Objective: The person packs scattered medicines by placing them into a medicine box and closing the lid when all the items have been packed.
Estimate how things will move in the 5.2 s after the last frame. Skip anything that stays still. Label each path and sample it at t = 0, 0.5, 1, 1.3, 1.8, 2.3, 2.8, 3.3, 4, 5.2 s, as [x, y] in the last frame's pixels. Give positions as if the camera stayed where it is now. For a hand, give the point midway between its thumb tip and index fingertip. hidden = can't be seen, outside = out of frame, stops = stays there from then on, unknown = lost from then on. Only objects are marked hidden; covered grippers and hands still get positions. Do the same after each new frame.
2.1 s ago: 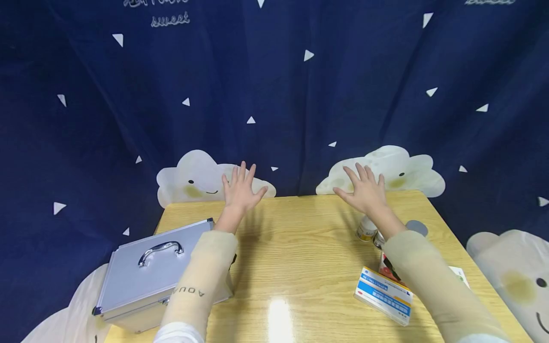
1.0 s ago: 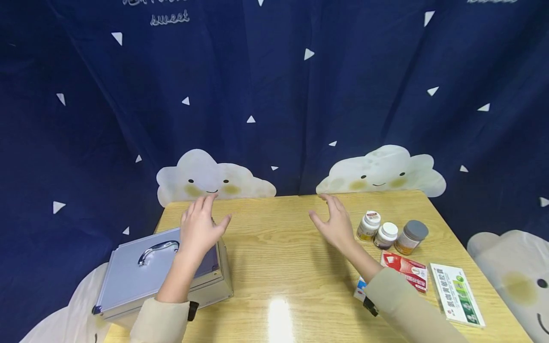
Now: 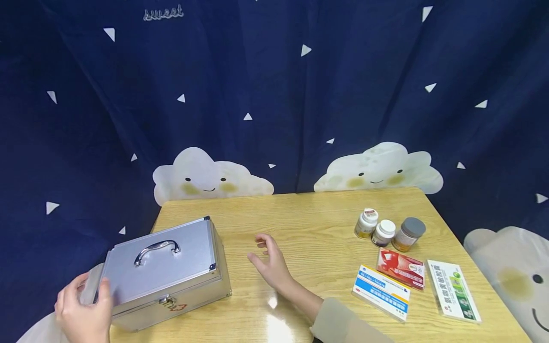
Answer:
silver metal medicine box: [163, 272] [163, 272] [163, 272] [164, 271] [163, 271] [165, 272] [174, 270] [186, 265] [208, 258] [241, 247]
left hand: [97, 276] [90, 293] [96, 299] [100, 298] [102, 300] [105, 300] [116, 297] [130, 290] [157, 276] [195, 259]
right hand: [254, 245] [232, 252] [218, 256] [215, 257] [215, 258] [216, 259] [225, 257] [236, 255] [258, 250] [291, 244]

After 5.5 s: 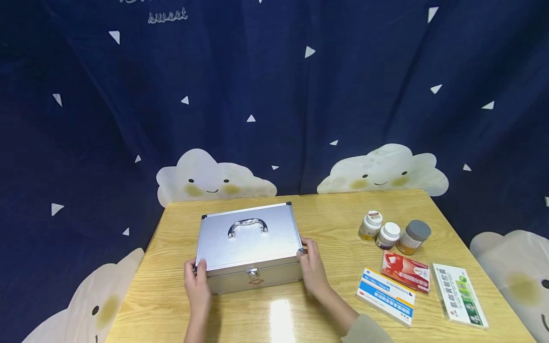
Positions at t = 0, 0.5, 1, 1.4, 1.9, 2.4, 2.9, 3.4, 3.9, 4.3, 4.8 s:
silver metal medicine box: [250, 248] [260, 246] [267, 246] [274, 246] [281, 246] [285, 247] [287, 248] stops
left hand: [205, 260] [215, 257] [223, 255] [230, 254] [237, 254] [240, 253] [243, 255] [245, 256] [245, 256] [243, 254] [248, 255]
right hand: [300, 246] [311, 246] [319, 247] [326, 249] [334, 250] [338, 251] [342, 254] [344, 255] [344, 254] [343, 253] [338, 253]

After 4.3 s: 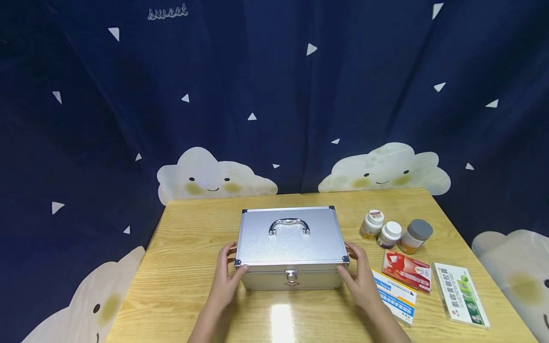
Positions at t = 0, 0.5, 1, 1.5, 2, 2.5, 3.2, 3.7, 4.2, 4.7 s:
left hand: [244, 253] [249, 254] [250, 254] [249, 251] [249, 244] [247, 230] [246, 207] [246, 196] [244, 187] [246, 184]
right hand: [344, 253] [339, 253] [337, 251] [338, 249] [340, 242] [339, 227] [336, 203] [336, 191] [337, 180] [336, 175]

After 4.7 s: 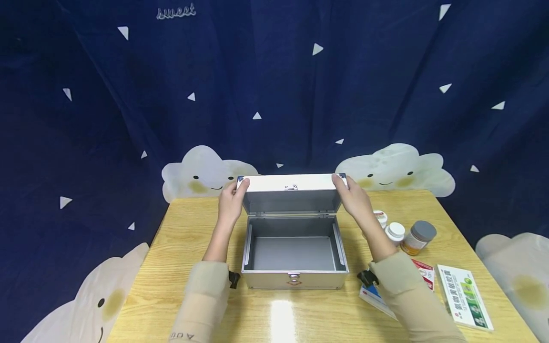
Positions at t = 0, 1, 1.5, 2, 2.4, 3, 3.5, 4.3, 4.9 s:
left hand: [250, 182] [243, 179] [246, 179] [248, 176] [250, 176] [249, 178] [247, 201] [252, 234] [252, 238]

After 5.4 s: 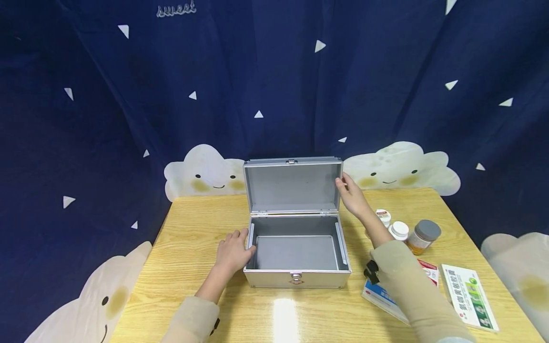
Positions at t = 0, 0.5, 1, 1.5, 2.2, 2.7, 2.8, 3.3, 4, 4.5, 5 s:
blue and white medicine carton: [383, 298] [383, 298] [383, 298] [383, 298] [383, 298] [383, 298] [382, 289] [381, 290] [379, 289] [379, 288] [381, 262]
right hand: [340, 174] [342, 183] [354, 205] [363, 233] [372, 268] [377, 284] [378, 286] [381, 289] [384, 291] [385, 288] [386, 266]

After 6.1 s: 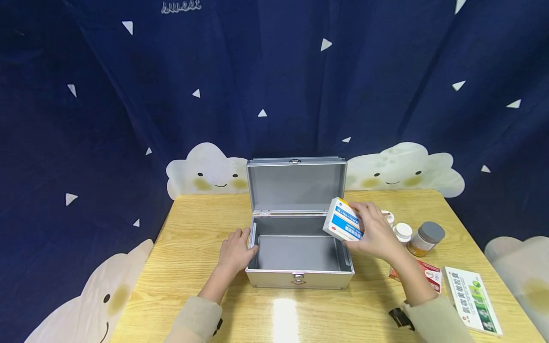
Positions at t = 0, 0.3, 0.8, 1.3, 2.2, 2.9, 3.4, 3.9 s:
blue and white medicine carton: [347, 223] [334, 220] [318, 223] [310, 232] [310, 241] [308, 247] stops
right hand: [350, 224] [335, 221] [318, 223] [309, 231] [309, 241] [310, 246] stops

